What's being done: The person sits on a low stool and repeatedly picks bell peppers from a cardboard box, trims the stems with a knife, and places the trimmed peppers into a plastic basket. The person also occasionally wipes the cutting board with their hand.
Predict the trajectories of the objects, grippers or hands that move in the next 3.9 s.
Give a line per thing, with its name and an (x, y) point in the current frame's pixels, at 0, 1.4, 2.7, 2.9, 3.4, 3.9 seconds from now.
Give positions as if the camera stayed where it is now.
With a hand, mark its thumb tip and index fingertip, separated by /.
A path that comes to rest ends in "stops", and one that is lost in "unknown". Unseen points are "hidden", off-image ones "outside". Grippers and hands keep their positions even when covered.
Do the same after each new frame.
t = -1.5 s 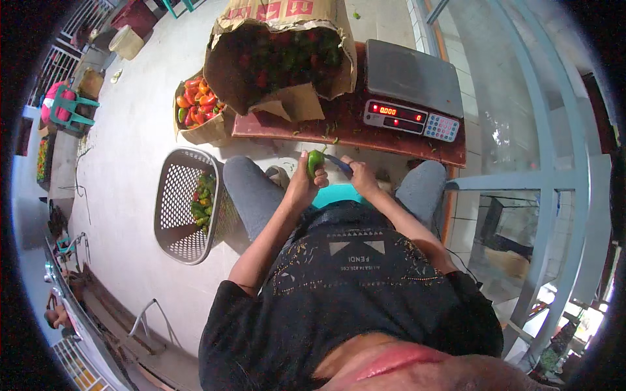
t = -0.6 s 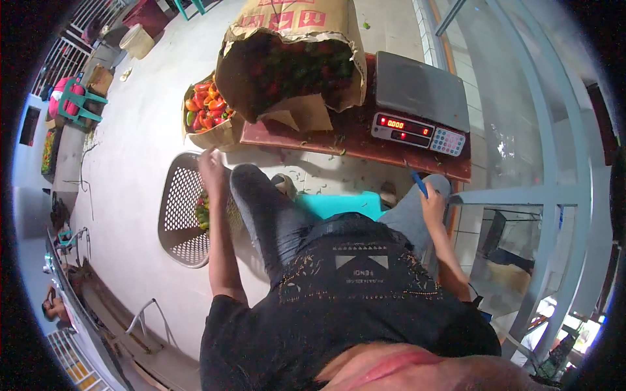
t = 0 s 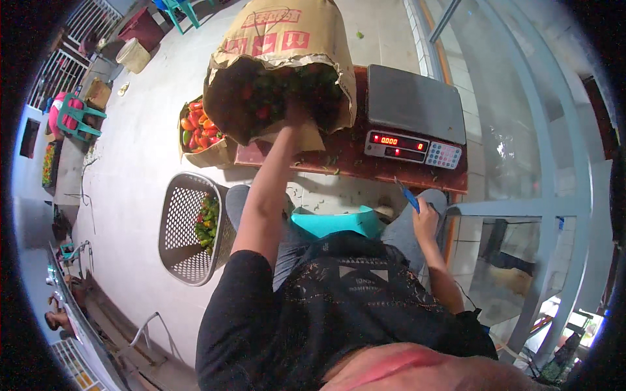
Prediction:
blue-handled knife: (409, 196) (338, 175) (416, 193) (412, 192) stops
orange-red pepper: hidden hidden hidden hidden (268, 110) (307, 197)
left hand: (311, 102)/(305, 87) (322, 187)/(307, 170) (252, 152)/(253, 144) (277, 102)/(274, 92) (272, 114)/(273, 107) (308, 204)/(301, 209)
right hand: (416, 208)/(420, 199) (347, 184)/(346, 177) (419, 202)/(423, 193) (416, 200)/(420, 193) stops

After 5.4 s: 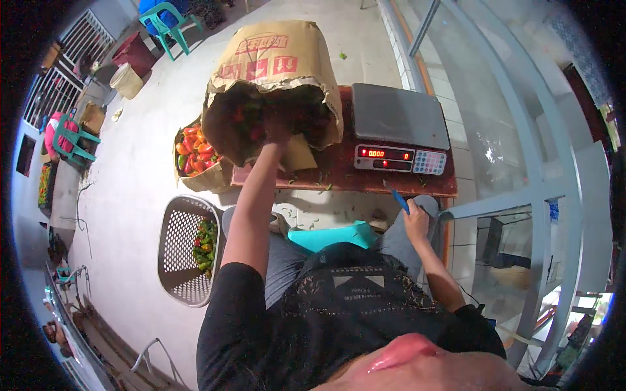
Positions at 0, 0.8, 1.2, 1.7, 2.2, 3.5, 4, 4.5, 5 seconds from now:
blue-handled knife: (399, 199) (407, 205) (351, 189) (340, 188) (336, 194) (403, 204) (402, 205) (377, 200) (339, 194)
bright red pepper: hidden (292, 143) (301, 171) (313, 187) (308, 193) (196, 242) stops
green pepper: hidden hidden hidden hidden hidden hidden hidden (290, 159) (313, 191)
left hand: (291, 116)/(288, 105) (297, 150)/(292, 145) (311, 180)/(304, 164) (325, 197)/(318, 185) (319, 206)/(309, 189) (285, 110)/(279, 101) (282, 113)/(274, 105) (279, 154)/(289, 151) (298, 177)/(313, 190)
right hand: (404, 211)/(409, 202) (407, 213)/(413, 207) (356, 197)/(358, 190) (347, 193)/(347, 185) (344, 202)/(343, 193) (410, 213)/(413, 207) (408, 214)/(411, 208) (378, 205)/(381, 198) (349, 202)/(347, 195)

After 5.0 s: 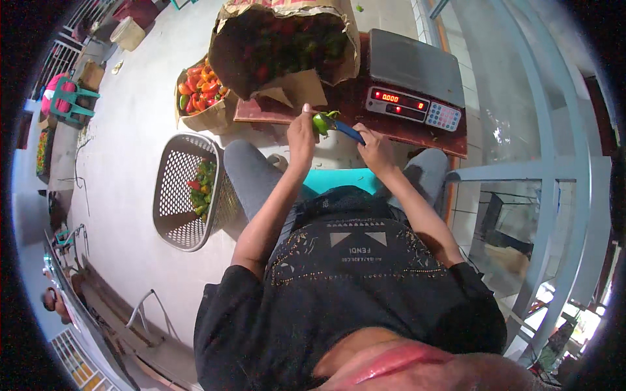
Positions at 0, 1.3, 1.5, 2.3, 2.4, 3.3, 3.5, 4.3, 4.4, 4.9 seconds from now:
blue-handled knife: (347, 130) (406, 156) stops
green pepper: hidden hidden hidden (226, 105) (190, 142) hidden hidden hidden hidden hidden
left hand: (306, 107)/(320, 123) (282, 73)/(281, 60) (290, 62)/(287, 49) (215, 113)/(216, 107) (191, 145)/(184, 143) (260, 45)/(256, 33) (259, 40)/(255, 29) (309, 159)/(305, 160) (307, 144)/(305, 144) (313, 130)/(320, 127)
right hand: (357, 140)/(356, 132) (411, 167)/(415, 160) (411, 167)/(415, 158) (410, 164)/(413, 158) (407, 163)/(411, 157) (410, 168)/(415, 158) (410, 168)/(416, 159) stops

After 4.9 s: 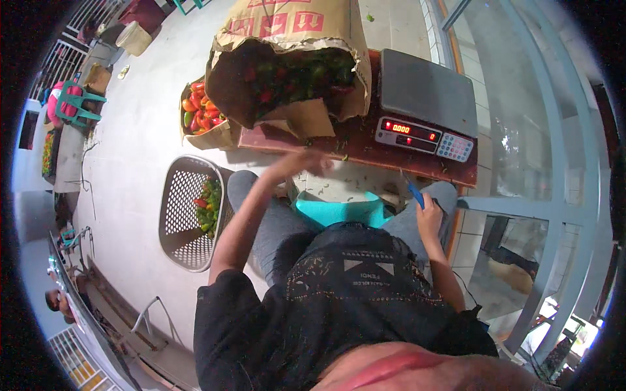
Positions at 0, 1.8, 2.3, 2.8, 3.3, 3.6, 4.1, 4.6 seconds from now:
blue-handled knife: (415, 192) (351, 174) (403, 190) (412, 188) (417, 191) (402, 183) (344, 166) (342, 171)
small green pepper: hidden (329, 177) (188, 188) hidden hidden hidden hidden hidden
dark red pepper: hidden hidden hidden hidden hidden (303, 109) (313, 149) (318, 169)
left hand: (320, 162)/(327, 158) (317, 164)/(325, 179) (192, 187)/(184, 188) (322, 83)/(320, 75) (311, 76)/(310, 71) (291, 111)/(302, 106) (298, 151)/(314, 161) (301, 169)/(318, 182)
right hand: (420, 203)/(425, 197) (362, 181)/(365, 174) (404, 197)/(407, 192) (420, 201)/(424, 196) (420, 201)/(425, 196) (404, 192)/(408, 184) (351, 176)/(352, 167) (351, 177)/(350, 167)

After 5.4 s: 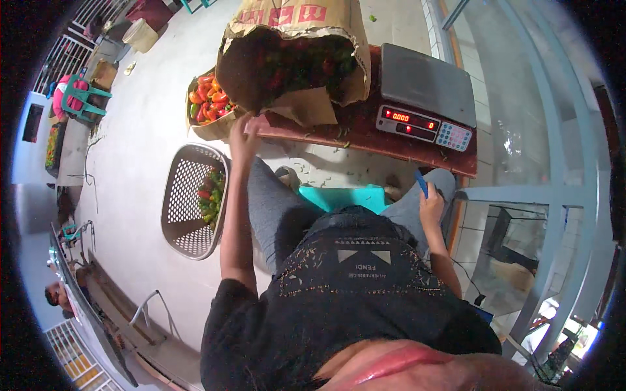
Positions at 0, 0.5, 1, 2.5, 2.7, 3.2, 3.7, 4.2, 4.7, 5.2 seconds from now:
blue-handled knife: (422, 182) (420, 186) (415, 180) (353, 143) (353, 146) (388, 170) (427, 177) (423, 175) (396, 165) (359, 148)
dark red pepper: (246, 171) (212, 181) stops
green pepper: hidden hidden hidden (329, 141) (329, 142) (227, 137) hidden hidden hidden hidden
bright red pepper: hidden hidden hidden hidden hidden hidden hidden hidden (310, 117) (331, 145)
left hand: (257, 123)/(251, 114) (291, 66)/(271, 55) (293, 65)/(281, 56) (316, 121)/(328, 132) (318, 125)/(321, 132) (214, 135)/(224, 136) (272, 109)/(268, 92) (282, 76)/(274, 67) (312, 123)/(315, 102) (318, 130)/(334, 139)
right hand: (425, 191)/(427, 188) (423, 193)/(426, 187) (422, 190)/(424, 186) (362, 158)/(364, 148) (361, 159)/(362, 149) (388, 175)/(390, 175) (426, 187)/(430, 186) (428, 185)/(431, 180) (397, 173)/(402, 166) (368, 162)/(368, 149)

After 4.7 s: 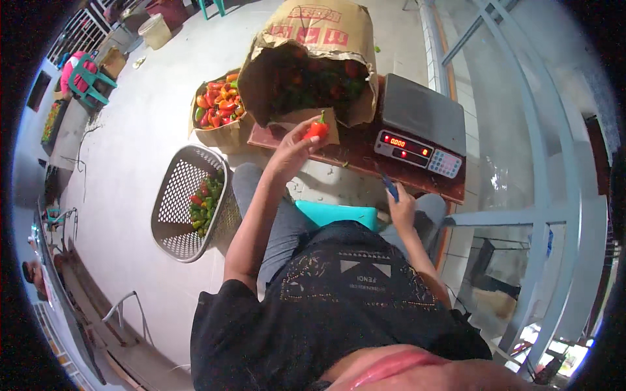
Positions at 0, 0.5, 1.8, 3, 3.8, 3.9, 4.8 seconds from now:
blue-handled knife: (388, 185) (356, 166) (411, 196) (353, 169) (352, 173) (353, 179) (415, 199)
bright red pepper: (317, 131) (332, 159) (206, 196) stops
small orange pepper: hidden hidden hidden (320, 156) (332, 161) (333, 165) hidden
left hand: (318, 137)/(321, 119) (322, 144)/(335, 155) (256, 130)/(252, 120) (311, 142)/(323, 152) (324, 146)/(329, 157) (323, 147)/(329, 161) (267, 129)/(272, 119)
right hand: (389, 193)/(393, 186) (363, 179)/(364, 167) (415, 207)/(419, 201) (356, 181)/(359, 170) (352, 182)/(353, 171) (351, 185)/(351, 177) (416, 208)/(419, 204)

